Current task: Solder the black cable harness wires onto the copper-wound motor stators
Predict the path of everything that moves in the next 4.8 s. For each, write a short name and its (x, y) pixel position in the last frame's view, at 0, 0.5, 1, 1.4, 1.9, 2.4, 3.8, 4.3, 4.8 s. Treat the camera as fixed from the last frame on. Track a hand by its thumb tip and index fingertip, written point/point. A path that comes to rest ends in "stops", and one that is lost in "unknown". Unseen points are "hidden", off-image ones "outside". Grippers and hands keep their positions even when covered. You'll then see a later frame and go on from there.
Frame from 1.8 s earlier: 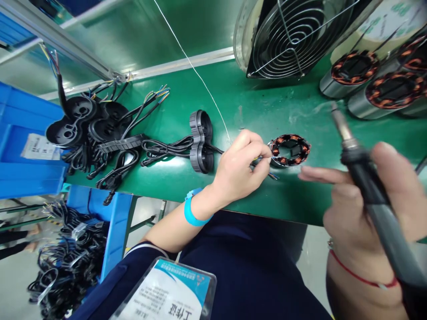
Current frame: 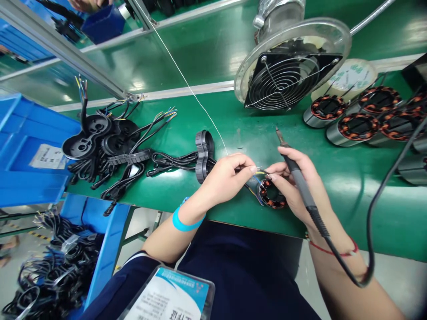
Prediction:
soldering iron: (299, 180) (299, 191) (291, 191) (283, 193) (299, 200) (279, 206) (270, 196) (271, 192) (308, 162)
copper-wound motor stator: (272, 191) (272, 193) (269, 200) (265, 196) (266, 194) (262, 190) (256, 187) (256, 187) (250, 150)
black cable harness with double cap: (204, 157) (204, 158) (204, 163) (203, 159) (202, 157) (202, 160) (203, 157) (201, 156) (198, 139)
thin silver solder wire: (193, 92) (197, 84) (192, 88) (186, 87) (185, 91) (190, 87) (185, 87) (181, 86) (165, 63)
left hand: (256, 167)/(253, 175) (259, 174)/(263, 173) (262, 182)/(262, 185) (253, 175)/(256, 179) (245, 185)/(254, 184) (250, 188)/(252, 191) (249, 179)/(251, 184) (246, 180)/(247, 186) (235, 129)/(240, 131)
right hand: (269, 175)/(277, 149) (273, 184)/(282, 160) (259, 189)/(261, 165) (258, 186)/(264, 160) (270, 193)/(281, 171) (258, 202)/(263, 185) (254, 190)/(262, 171) (254, 186)/(260, 168) (292, 161)/(295, 141)

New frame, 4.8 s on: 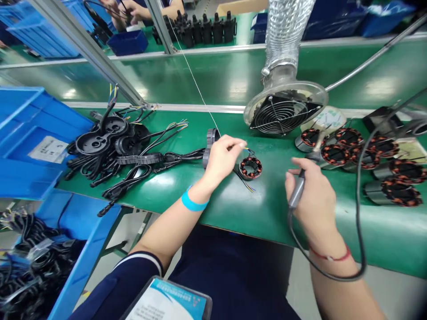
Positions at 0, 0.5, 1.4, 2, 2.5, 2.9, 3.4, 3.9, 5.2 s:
soldering iron: (302, 178) (306, 152) (312, 212) (295, 208) (293, 205) (292, 206) (291, 206) (297, 202) (299, 202)
copper-wound motor stator: (308, 140) (306, 142) (275, 197) (278, 196) (276, 196) (276, 198) (275, 198) (279, 193) (278, 188)
black cable harness with double cap: (211, 149) (211, 147) (214, 153) (215, 153) (216, 153) (217, 153) (217, 153) (216, 153) (220, 169)
thin silver solder wire: (198, 89) (201, 82) (197, 98) (225, 98) (198, 102) (206, 104) (195, 111) (205, 110) (209, 105)
left hand: (244, 145)/(248, 147) (243, 171)/(248, 170) (264, 176)/(255, 187) (261, 184)/(259, 192) (272, 176)/(263, 189) (274, 175)/(264, 186) (270, 202)/(253, 211) (258, 194)/(258, 194) (256, 204)/(252, 206)
right hand: (288, 175)/(292, 160) (296, 154)/(302, 137) (283, 208)/(292, 191) (271, 207)/(283, 185) (270, 209)/(280, 187) (271, 210)/(279, 188) (270, 211)/(279, 188) (279, 207)/(284, 183) (271, 205)/(286, 180)

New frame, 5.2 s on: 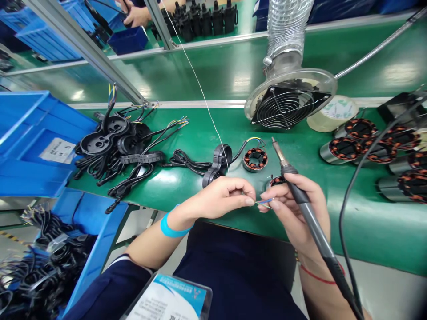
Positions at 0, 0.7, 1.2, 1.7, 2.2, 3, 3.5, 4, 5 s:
soldering iron: (302, 200) (302, 199) (310, 203) (333, 202) (326, 225) (322, 224) (322, 224) (323, 202) (291, 195)
copper-wound motor stator: (276, 185) (276, 185) (276, 185) (283, 189) (284, 189) (284, 189) (284, 189) (283, 188) (278, 186)
thin silver solder wire: (205, 100) (204, 104) (202, 105) (203, 108) (210, 113) (210, 119) (211, 120) (210, 118) (207, 111)
left hand: (256, 201)/(252, 204) (264, 191)/(261, 197) (272, 197)/(272, 204) (261, 182)/(258, 190) (264, 180)/(261, 190) (265, 179)/(261, 189) (265, 178)/(262, 189) (266, 178)/(263, 188) (262, 179)/(268, 181)
right hand: (271, 203)/(287, 177) (270, 203)/(289, 177) (277, 201)/(296, 181) (307, 193)/(319, 169) (302, 215)/(309, 203) (300, 214)/(304, 203) (300, 215)/(305, 205) (299, 198)/(318, 176) (269, 190)/(277, 167)

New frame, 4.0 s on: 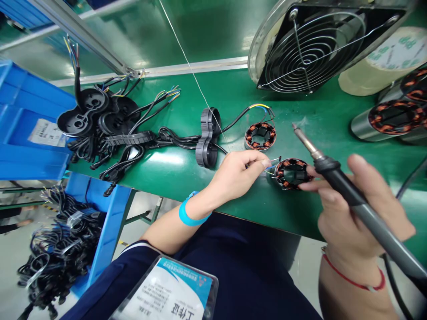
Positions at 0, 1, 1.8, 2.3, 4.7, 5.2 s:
soldering iron: (352, 196) (303, 185) (302, 187) (315, 189) hidden hidden
copper-wound motor stator: (293, 174) (286, 172) (283, 172) (289, 175) stops
thin silver solder wire: (195, 78) (189, 66) (196, 62) (205, 70) (207, 86) (207, 88)
left hand: (271, 161)/(267, 173) (265, 162)/(274, 165) (272, 177)/(269, 177) (262, 174)/(263, 180) stops
right hand: (314, 187)/(351, 159) (274, 177)/(287, 147) (276, 177)/(284, 148) (281, 180)/(296, 148) unknown

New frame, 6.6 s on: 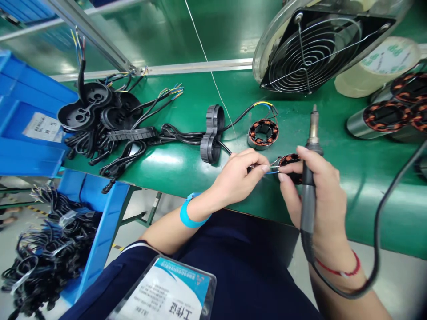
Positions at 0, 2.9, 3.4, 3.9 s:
soldering iron: (309, 182) hidden (354, 228) (347, 213)
thin silver solder wire: (213, 79) (219, 96) (219, 94) (218, 92)
left hand: (269, 167)/(267, 173) (276, 174)/(276, 176) stops

